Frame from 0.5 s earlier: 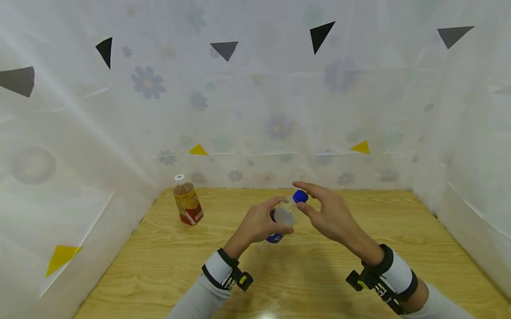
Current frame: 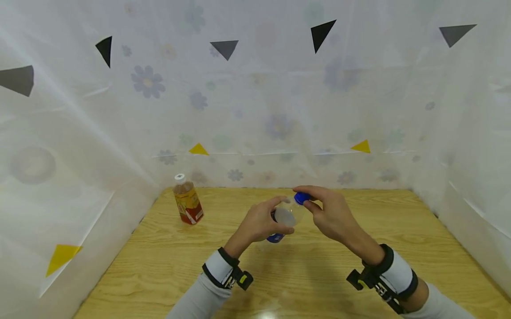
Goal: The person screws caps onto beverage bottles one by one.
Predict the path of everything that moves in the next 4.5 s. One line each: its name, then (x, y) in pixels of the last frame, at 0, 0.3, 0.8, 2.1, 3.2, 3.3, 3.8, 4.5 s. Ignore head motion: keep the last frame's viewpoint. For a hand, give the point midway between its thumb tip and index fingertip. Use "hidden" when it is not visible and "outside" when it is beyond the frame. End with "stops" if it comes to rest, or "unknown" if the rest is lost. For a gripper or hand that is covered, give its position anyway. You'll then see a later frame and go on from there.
clear bottle with cloudy drink and blue label: (283, 219) (283, 219) (284, 218) (284, 218) (285, 220) (285, 220) (286, 220) (277, 207)
blue bottle cap: (302, 198) (302, 198) (302, 197) (303, 197) (303, 199) (304, 199) (306, 200) (287, 181)
left hand: (294, 215) (294, 215) (295, 215) (295, 215) (295, 217) (296, 217) (297, 216) (283, 203)

